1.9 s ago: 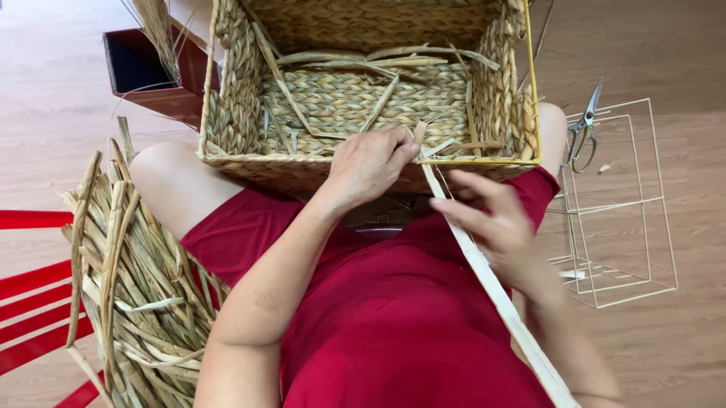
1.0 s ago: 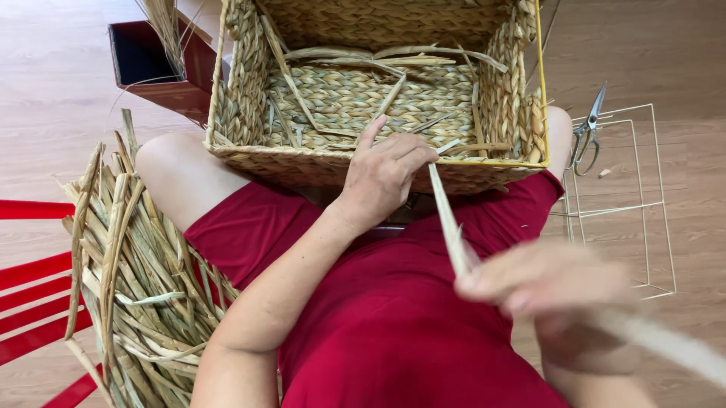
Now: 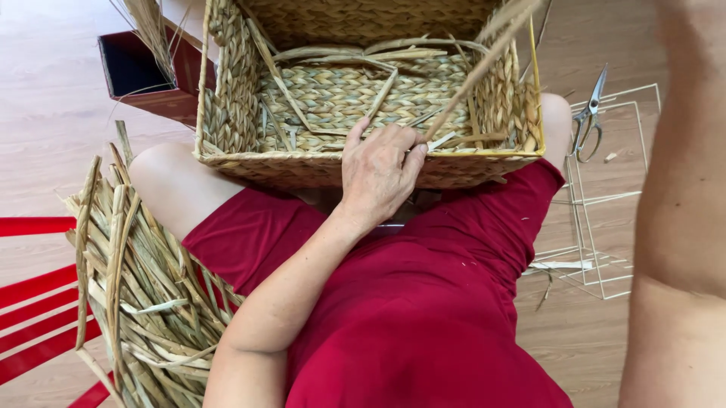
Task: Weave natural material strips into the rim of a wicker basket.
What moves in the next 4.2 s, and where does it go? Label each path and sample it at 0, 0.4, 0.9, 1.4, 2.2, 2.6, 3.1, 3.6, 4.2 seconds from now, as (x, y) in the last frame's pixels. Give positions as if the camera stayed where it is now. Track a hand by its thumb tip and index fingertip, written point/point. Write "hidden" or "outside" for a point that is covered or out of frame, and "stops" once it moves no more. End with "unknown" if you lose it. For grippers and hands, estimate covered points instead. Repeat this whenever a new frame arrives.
long pale dried fiber strip: (499, 45) (469, 40) (446, 38) (472, 60) (478, 61) (468, 63) (441, 55) (441, 50) (477, 269)
left hand: (424, 148)/(418, 147) (430, 161)/(422, 151) (421, 166)/(418, 145) (417, 145)/(422, 116) (431, 167)/(426, 152) (422, 166)/(417, 143) (426, 153)/(418, 148) (424, 146)/(417, 148) (421, 145)/(406, 149)

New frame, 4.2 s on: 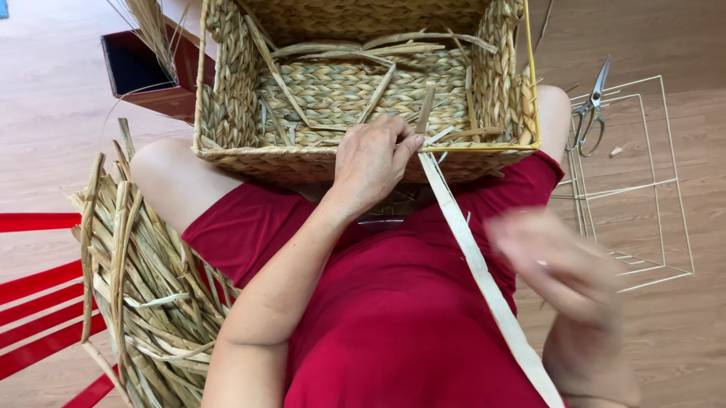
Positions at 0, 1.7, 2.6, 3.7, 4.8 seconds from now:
long pale dried fiber strip: (476, 263) (520, 59) (458, 53) (493, 266) (604, 196)
left hand: (420, 140)/(406, 145) (441, 162)/(439, 144) (428, 161)/(422, 137) (423, 139)/(415, 144) (426, 160)/(437, 151)
right hand: (494, 269)/(476, 256) outside (466, 37)/(461, 60) (587, 366)/(576, 366) (569, 202)/(516, 192)

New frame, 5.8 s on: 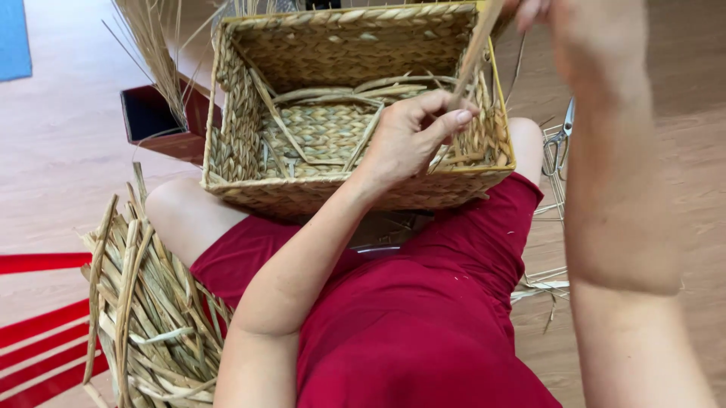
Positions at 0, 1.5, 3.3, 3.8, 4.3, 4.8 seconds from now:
long pale dried fiber strip: (476, 48) (607, 108) (441, 81) (449, 82) (478, 92) (459, 93)
left hand: (464, 113)/(473, 108) (565, 140)/(570, 114) (422, 155)/(415, 167) (422, 163)/(416, 160) (425, 182)/(419, 172) (419, 185)/(411, 165)

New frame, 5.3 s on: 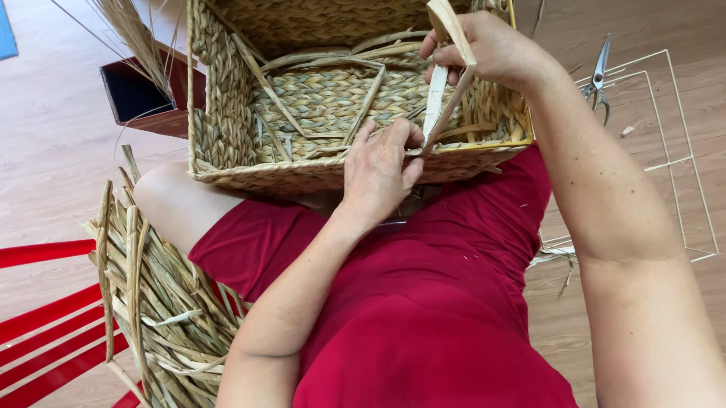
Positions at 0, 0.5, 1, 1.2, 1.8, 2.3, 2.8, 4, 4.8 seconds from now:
long pale dried fiber strip: (459, 43) (496, 49) (502, 50) (476, 50) (468, 48) (430, 77) (480, 234) (408, 103) (503, 56)
left hand: (419, 160)/(413, 139) (430, 121)/(418, 138) (431, 172)/(422, 145) (428, 160)/(422, 148) (426, 165)/(418, 140) (420, 141)/(410, 144) (419, 149)/(405, 151) (429, 165)/(419, 155) (445, 162)/(435, 146)
right hand: (431, 56)/(423, 54) (452, 13)/(442, 15) (468, 21)/(457, 23) (454, 38)/(444, 42) (437, 68)/(427, 68) (448, 160)/(443, 147) (588, 332)/(574, 319) (412, 115)/(409, 120) outside

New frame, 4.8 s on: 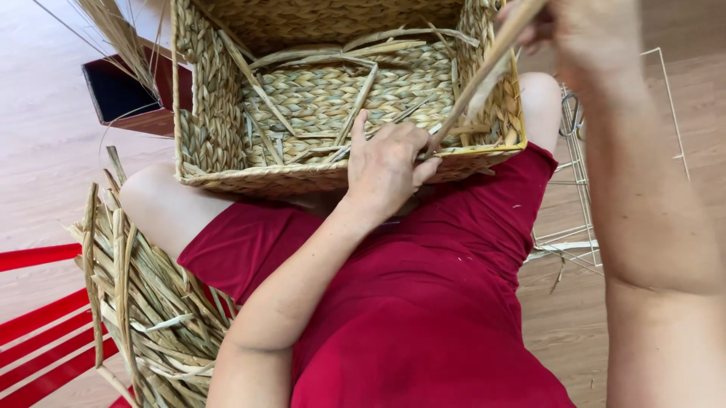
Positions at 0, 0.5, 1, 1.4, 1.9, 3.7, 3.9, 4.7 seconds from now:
long pale dried fiber strip: (493, 57) (451, 48) (426, 59) (422, 91) (480, 256) (458, 53) (480, 54) (455, 53)
left hand: (437, 163)/(427, 147) (427, 163)/(416, 145) (422, 164)/(412, 145) (411, 147)/(407, 146) (415, 144)/(402, 149) (429, 153)/(423, 145) (437, 164)/(427, 148) (425, 163)/(419, 140)
right hand: outside (451, 14)/(439, 41) (424, 85)/(418, 97) (454, 168)/(439, 154) (552, 290)/(544, 277) unknown

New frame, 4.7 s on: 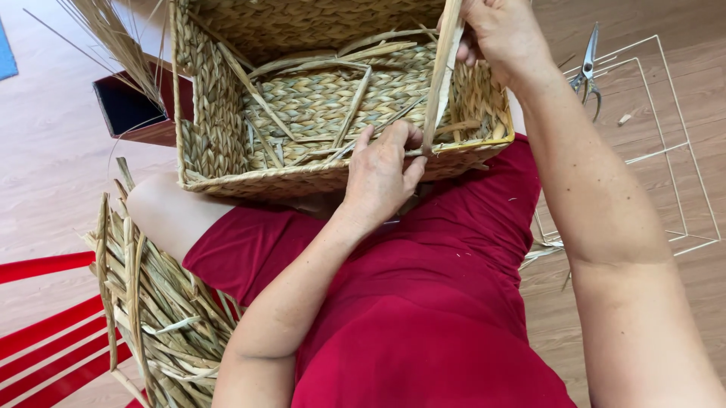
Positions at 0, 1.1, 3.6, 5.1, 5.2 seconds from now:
long pale dried fiber strip: (446, 48) (443, 70) (496, 55) (461, 52) (463, 55)
left hand: (422, 160)/(413, 137) (423, 145)/(418, 147) (439, 159)/(437, 141) (439, 161)/(428, 139) (441, 162)/(431, 137)
right hand: outside/(444, 27) (453, 156)/(455, 139) outside/(551, 1) (475, 4)/(466, 36) (477, 5)/(468, 36)

